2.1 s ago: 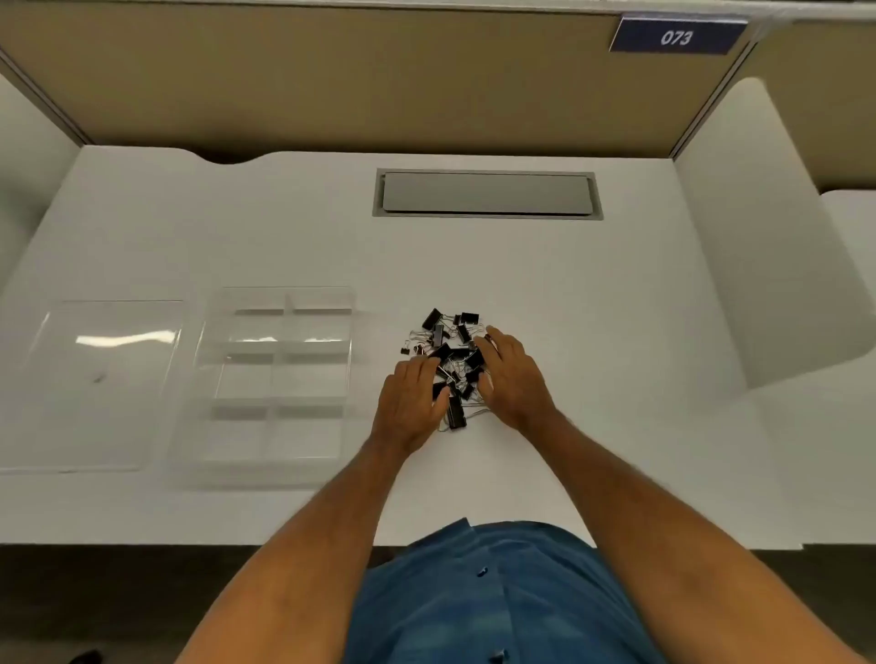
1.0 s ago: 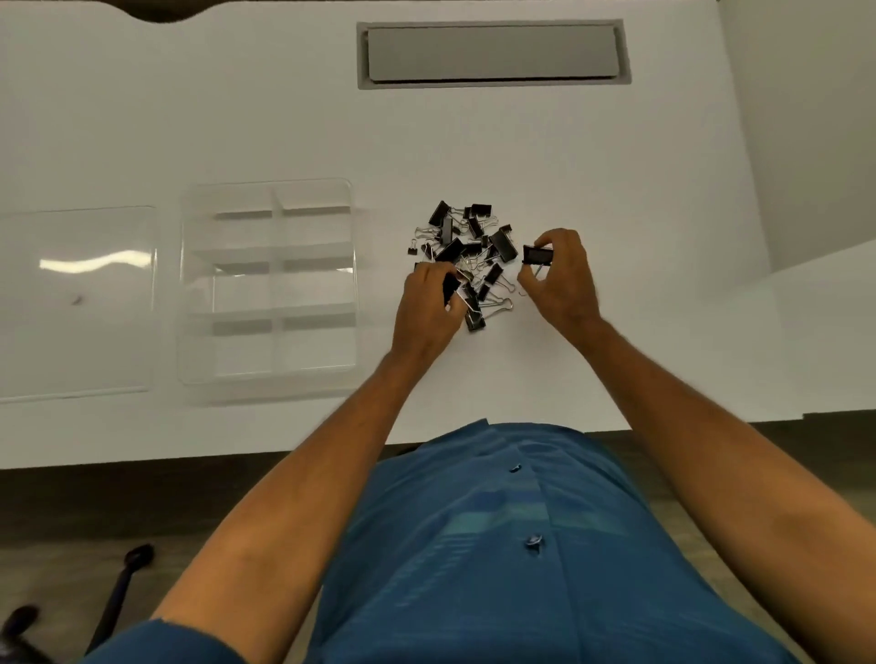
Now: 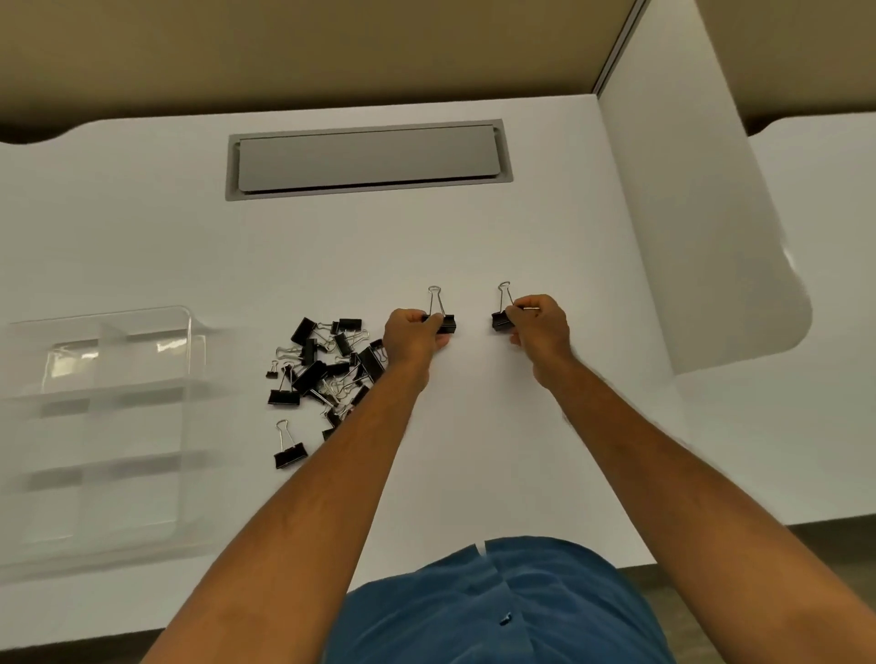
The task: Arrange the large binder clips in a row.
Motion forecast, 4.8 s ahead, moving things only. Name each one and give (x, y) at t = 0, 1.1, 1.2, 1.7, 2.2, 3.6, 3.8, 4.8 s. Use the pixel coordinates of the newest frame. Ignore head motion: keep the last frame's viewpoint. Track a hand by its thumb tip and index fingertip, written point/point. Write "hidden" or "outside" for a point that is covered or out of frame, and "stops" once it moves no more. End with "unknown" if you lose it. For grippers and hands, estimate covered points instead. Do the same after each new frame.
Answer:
large black binder clip: (505, 320) (480, 302) stops
large black binder clip: (309, 376) (309, 376) (309, 376) (309, 376) (309, 376) (314, 374) (315, 375) (412, 364)
large black binder clip: (371, 363) (371, 363) (371, 363) (371, 363) (371, 363) (370, 367) (367, 371) (505, 357)
left hand: (437, 315)/(426, 315) (443, 320)/(445, 302) (443, 320)/(445, 302) (443, 320)/(445, 300) (444, 322)/(443, 296) (319, 385)/(306, 355) (316, 389)/(307, 359) (406, 354)/(400, 342)
right hand: (515, 310)/(518, 306) (494, 313)/(485, 293) (491, 314)/(482, 294) (491, 316)/(483, 295) (491, 316)/(486, 286) (389, 389)/(364, 343) (390, 388)/(359, 352) (491, 370)/(515, 339)

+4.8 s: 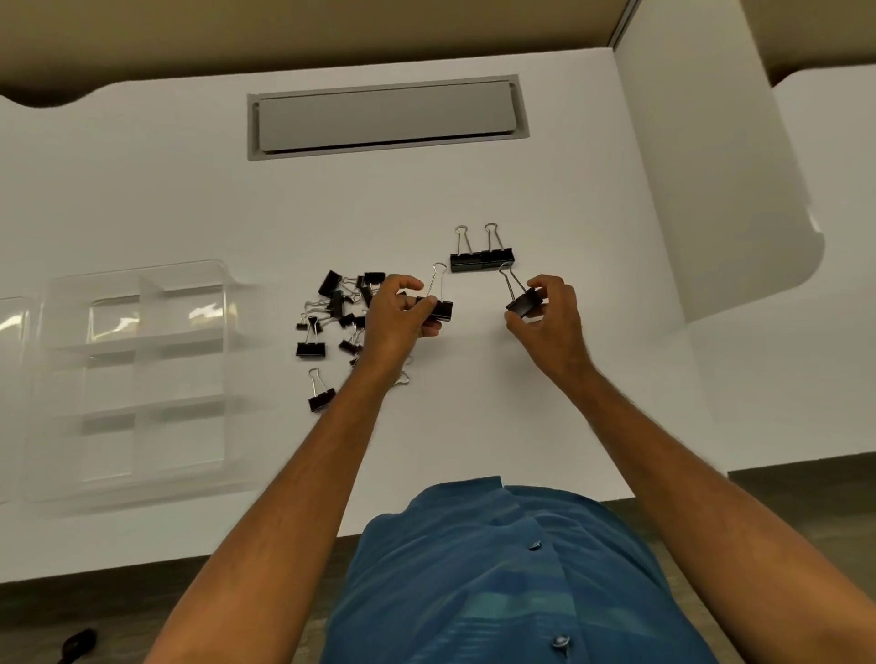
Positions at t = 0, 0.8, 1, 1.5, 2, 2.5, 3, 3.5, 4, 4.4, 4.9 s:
large black binder clip: (437, 309) (539, 253) (542, 246) (535, 255) (530, 258) stops
large black binder clip: (524, 303) (588, 264) (585, 262) (576, 256) (562, 256) stops
large black binder clip: (364, 391) (364, 391) (364, 391) (364, 391) (364, 391) (364, 391) (364, 391) (360, 401) (356, 411) (417, 293) (437, 264)
left hand: (432, 299)/(425, 289) (546, 259)/(534, 241) (547, 252)/(539, 236) (533, 264)/(526, 248) (502, 266)/(500, 246) (502, 268)/(502, 248) (447, 326)/(440, 307) (393, 410)/(365, 369) (367, 420)/(355, 378) (434, 277)/(410, 259) (452, 256)/(424, 241)
right hand: (511, 315)/(534, 285) (575, 262)/(597, 251) (570, 263)/(595, 251) (559, 259)/(584, 241) (562, 267)/(558, 245) (558, 265)/(555, 243) (563, 273)/(567, 236) (563, 275)/(576, 233) (565, 275)/(576, 234) (565, 276)/(573, 238) (565, 276)/(569, 243)

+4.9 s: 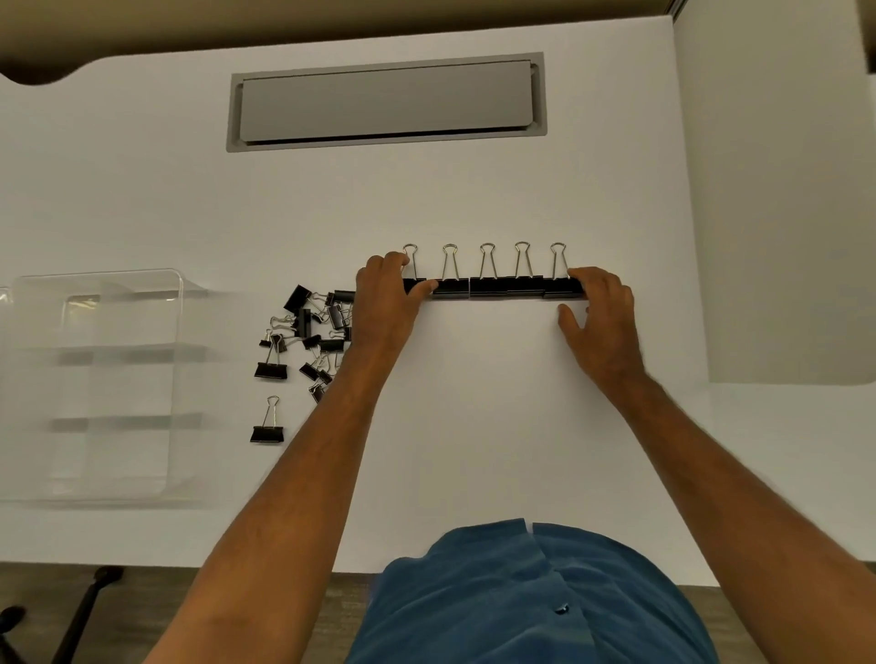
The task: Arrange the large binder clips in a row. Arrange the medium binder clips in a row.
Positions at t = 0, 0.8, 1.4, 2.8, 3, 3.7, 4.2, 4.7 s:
medium black binder clip: (267, 434) (267, 434) (267, 434) (267, 434) (270, 433) (282, 432) (278, 431) (345, 398)
medium black binder clip: (271, 371) (271, 371) (271, 371) (271, 371) (271, 371) (270, 373) (283, 380) (418, 368)
left hand: (432, 281)/(404, 260) (431, 304)/(429, 275) (433, 301)/(432, 277) (328, 419)/(318, 386) (286, 434)/(277, 399) (266, 444)/(272, 425) (265, 442)/(273, 425) (344, 413)/(351, 386)
right hand: (567, 312)/(577, 274) (567, 304)/(563, 276) (569, 300)/(565, 275) (414, 388)/(439, 339) (354, 401)/(370, 350) (292, 396)/(268, 371) (292, 387)/(283, 374) (420, 379)/(419, 369)

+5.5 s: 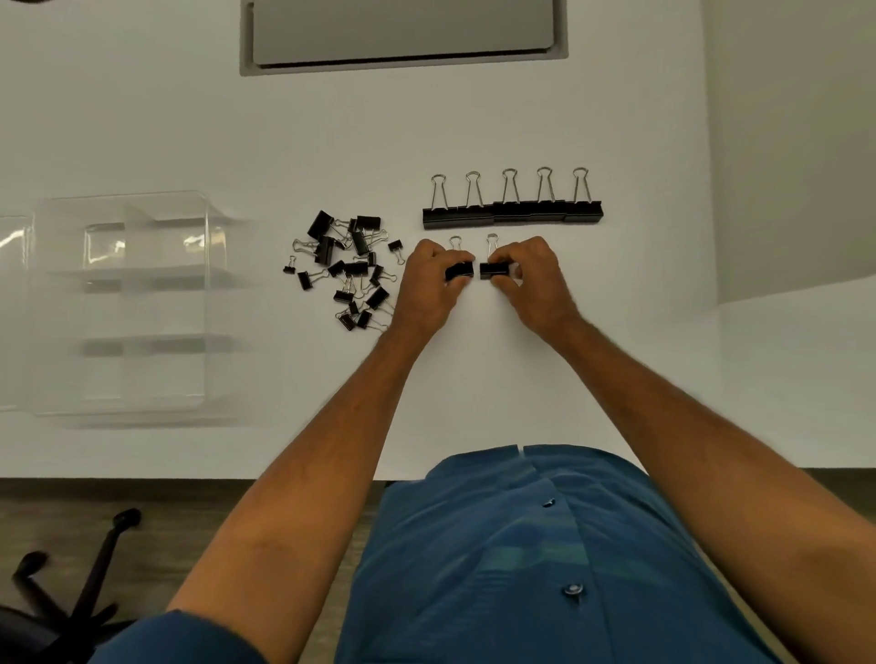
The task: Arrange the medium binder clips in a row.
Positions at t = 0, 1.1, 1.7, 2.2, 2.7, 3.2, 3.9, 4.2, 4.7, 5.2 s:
medium black binder clip: (320, 224) (320, 224) (320, 224) (320, 224) (320, 222) (303, 216) (273, 235) (368, 251) (536, 265) (549, 264)
medium black binder clip: (324, 251) (324, 251) (324, 251) (324, 251) (321, 247) (317, 242) (350, 246) (457, 256) (578, 273) (588, 274)
left hand: (466, 279)/(468, 256) (473, 281)/(474, 255) (417, 289)/(419, 270) (284, 216)/(283, 201) (313, 240)/(323, 205) (305, 235)/(304, 210) (285, 238)/(276, 220) (381, 253)/(379, 246) (538, 250)/(526, 237) (551, 251)/(540, 233)
right hand: (495, 280)/(493, 264) (491, 276)/(493, 260) (472, 272)/(477, 244) (329, 254)/(331, 220) (329, 263)/(332, 236) (333, 259)/(331, 234) (360, 261)/(349, 224) (459, 273)/(467, 237) (561, 278)/(589, 261) (569, 277)/(594, 267)

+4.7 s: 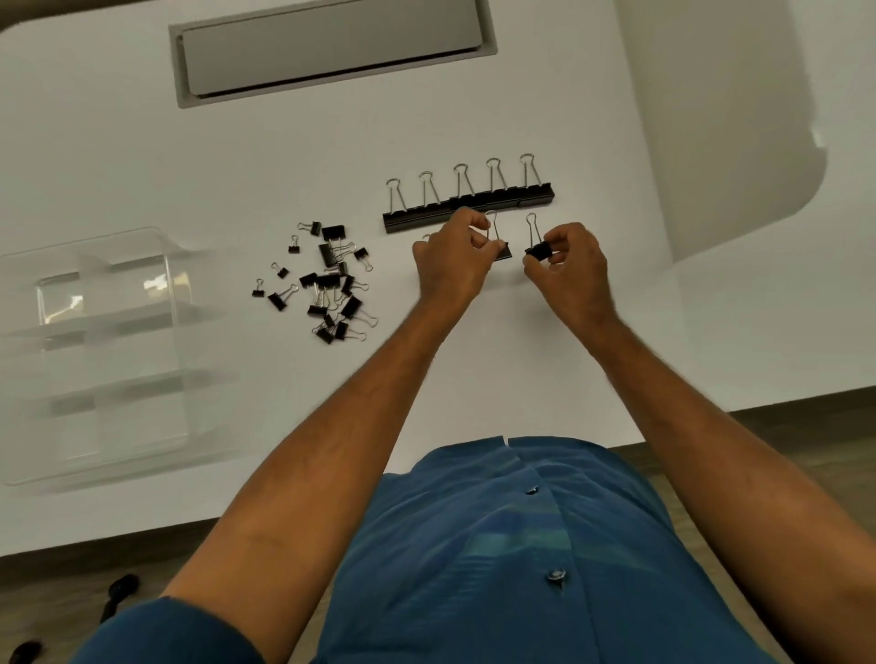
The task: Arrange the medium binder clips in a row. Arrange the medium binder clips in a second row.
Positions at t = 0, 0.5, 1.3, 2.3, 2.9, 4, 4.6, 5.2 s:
medium black binder clip: (539, 252) (546, 254) (530, 253) (514, 254) stops
smaller black binder clip: (327, 255) (327, 255) (327, 255) (327, 255) (327, 255) (327, 255) (326, 254) (307, 271)
left hand: (498, 237)/(485, 225) (511, 236)/(498, 221) (460, 276)/(452, 248) (454, 275)/(454, 256) (454, 275)/(455, 255) (285, 311)/(279, 286) (324, 266)/(315, 236) (304, 278)/(297, 255)
right hand: (524, 260)/(548, 240) (531, 259)/(553, 246) (522, 265)/(520, 242) (505, 260)/(498, 246) (506, 264)/(500, 249) (345, 287)/(337, 248) (366, 257)/(323, 229) (328, 262)/(325, 238)

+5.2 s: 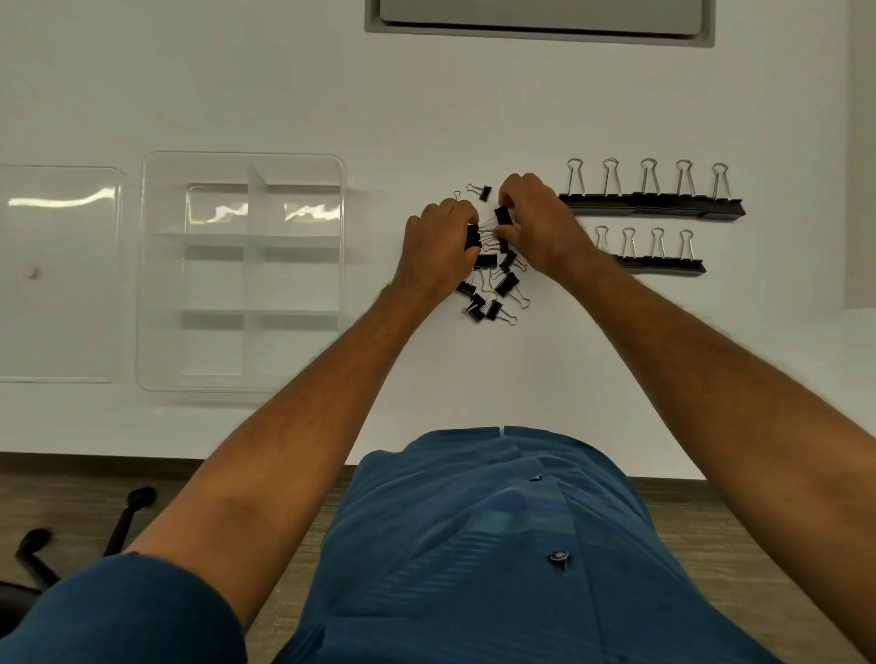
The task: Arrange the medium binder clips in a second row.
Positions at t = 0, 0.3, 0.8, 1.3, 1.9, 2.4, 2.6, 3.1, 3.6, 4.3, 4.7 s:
smaller black binder clip: (472, 237) (465, 243) (527, 315) (592, 324) (596, 318) (603, 309) stops
smaller black binder clip: (504, 216) (520, 221) (604, 312) (645, 319) (639, 330) (624, 309) (623, 308) (623, 308) (627, 311) stops
left hand: (473, 243)/(471, 218) (471, 256)/(466, 225) (545, 331)/(520, 312) (615, 338)/(590, 320) (600, 329)/(593, 308) (601, 320)/(601, 302) (602, 320)/(603, 301) (604, 322)/(605, 298) (525, 303)/(529, 292) (487, 280)/(490, 256) (488, 272)/(491, 260)
right hand: (499, 232)/(505, 207) (509, 227)/(523, 218) (612, 309)/(619, 302) (645, 323)/(657, 308) (644, 342)/(640, 324) (629, 319)/(629, 303) (628, 319)/(629, 302) (627, 321)/(631, 299) (620, 305)/(619, 293) (524, 307)/(513, 285) (527, 307)/(519, 297)

